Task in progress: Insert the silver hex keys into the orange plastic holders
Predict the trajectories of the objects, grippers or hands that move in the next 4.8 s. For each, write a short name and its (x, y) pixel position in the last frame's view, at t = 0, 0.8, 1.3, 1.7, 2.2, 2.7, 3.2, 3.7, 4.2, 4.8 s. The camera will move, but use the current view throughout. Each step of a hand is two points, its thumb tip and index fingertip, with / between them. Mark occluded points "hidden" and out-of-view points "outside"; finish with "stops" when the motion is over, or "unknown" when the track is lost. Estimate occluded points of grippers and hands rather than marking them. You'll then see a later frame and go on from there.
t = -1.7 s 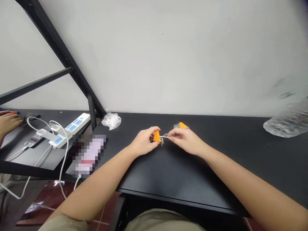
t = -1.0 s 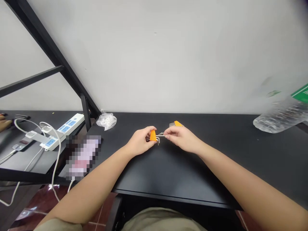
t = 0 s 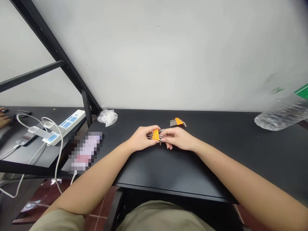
left hand: (159, 142)/(162, 134) (157, 140)/(160, 129) (156, 139)/(158, 128) (157, 139)/(159, 129) (157, 139)/(160, 129) (159, 140)/(161, 133) (158, 140)/(161, 129) stops
right hand: (162, 140)/(161, 142) (169, 134)/(165, 133) (173, 135)/(173, 137) (169, 135)/(168, 137) (169, 135)/(168, 138) (167, 132)/(162, 133) (173, 132)/(173, 134) (172, 136)/(173, 136) (173, 135)/(172, 137) (170, 131)/(171, 135)

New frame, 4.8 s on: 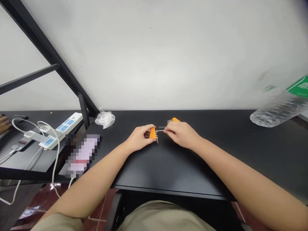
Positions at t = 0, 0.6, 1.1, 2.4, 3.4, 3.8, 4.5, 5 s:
silver hex key: hidden hidden hidden hidden (166, 129) (161, 130) stops
right hand: (167, 131)/(168, 135) (165, 133)/(166, 136) (168, 132)/(168, 135) (158, 134)/(161, 143) (170, 134)/(170, 136) (166, 132)/(163, 133) (163, 134)/(161, 136) (166, 132)/(161, 133)

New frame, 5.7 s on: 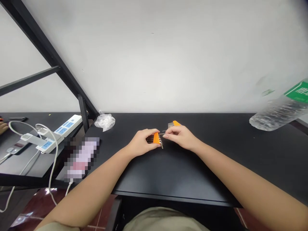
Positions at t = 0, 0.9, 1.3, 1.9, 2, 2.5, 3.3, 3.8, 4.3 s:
orange hex key holder: (156, 139) (155, 138) (155, 137) (156, 138) (156, 138) (157, 138) (156, 137) (150, 129) (149, 126)
orange hex key holder: (176, 124) (176, 124) (176, 124) (176, 124) (176, 124) (176, 124) (176, 124) (168, 133) (157, 142)
bunch of silver hex keys: (171, 124) (171, 124) (171, 124) (171, 124) (171, 124) hidden hidden (162, 134) (152, 142)
left hand: (160, 146)/(161, 134) (158, 142)/(160, 133) (158, 143)/(158, 130) (158, 144)/(159, 133) (158, 145)/(159, 133) (159, 145)/(160, 134) (159, 143)/(160, 131) (150, 134)/(154, 127) (157, 147)/(157, 139)
right hand: (164, 136)/(166, 138) (172, 134)/(172, 137) (169, 138)/(170, 139) (167, 135)/(167, 140) (166, 136)/(167, 140) (163, 132)/(162, 132) (165, 130)/(165, 133) (170, 138)/(166, 125) (162, 149)/(154, 140)

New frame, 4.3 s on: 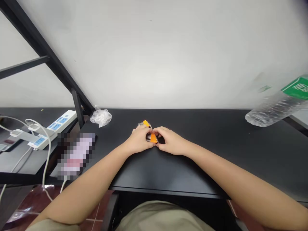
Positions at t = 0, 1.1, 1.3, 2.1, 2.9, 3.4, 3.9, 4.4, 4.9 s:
orange hex key holder: (154, 138) (159, 133) (160, 133) (153, 134) stops
bunch of silver hex keys: (149, 138) (154, 134) (155, 134) (177, 127) (162, 130) stops
large silver hex key: hidden hidden hidden hidden (177, 132) (176, 135) (159, 128) (159, 131) (155, 136)
left hand: (154, 143)/(154, 136) (161, 141)/(160, 130) (162, 140)/(161, 128) (155, 139)/(149, 137) (154, 137)/(148, 136) (153, 137)/(150, 135) (154, 137)/(152, 134) (153, 138)/(150, 135) (152, 139)/(148, 138)
right hand: (159, 145)/(151, 136) (160, 122)/(160, 122) (160, 120)/(159, 122) (174, 115)/(174, 111) (179, 121)/(175, 119) (181, 138)/(181, 139) (168, 125)/(169, 125) (166, 129)/(166, 129) (162, 137)/(158, 135)

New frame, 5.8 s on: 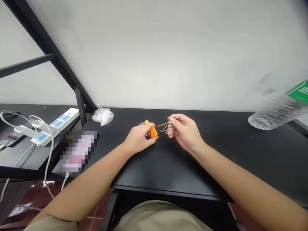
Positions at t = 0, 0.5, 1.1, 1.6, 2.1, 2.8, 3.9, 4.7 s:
orange hex key holder: (154, 132) (152, 131) (157, 139) (157, 147) (156, 151) (152, 135) (150, 132) (152, 132)
large silver hex key: (156, 135) (155, 134) (158, 142) (157, 147) (156, 149) hidden hidden hidden
silver hex key: (163, 124) (163, 129) (165, 134) (166, 141) (160, 147) (156, 136) (153, 133) hidden
left hand: (156, 138)/(156, 132) (156, 137)/(155, 128) (160, 147)/(162, 135) (160, 158)/(163, 150) (157, 162)/(159, 156) (154, 141)/(153, 137) (152, 137)/(154, 128) (154, 139)/(157, 126)
right hand: (170, 119)/(169, 121) (171, 121)/(170, 122) (171, 124)/(170, 124) (171, 135)/(169, 135) (163, 150)/(159, 149) (159, 138)/(151, 137) (159, 142)/(149, 133) (175, 139)/(172, 140)

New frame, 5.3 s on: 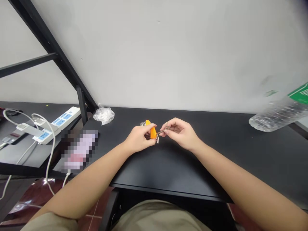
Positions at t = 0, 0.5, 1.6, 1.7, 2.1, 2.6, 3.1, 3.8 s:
silver hex key: hidden hidden hidden hidden (167, 132) (162, 128) (160, 129) hidden
right hand: (165, 132)/(167, 130) (166, 132)/(166, 130) (173, 132)/(168, 132) (172, 132)/(169, 133) (173, 136)/(170, 137) (166, 129)/(164, 128) (165, 131)/(162, 130) (172, 130)/(167, 128)

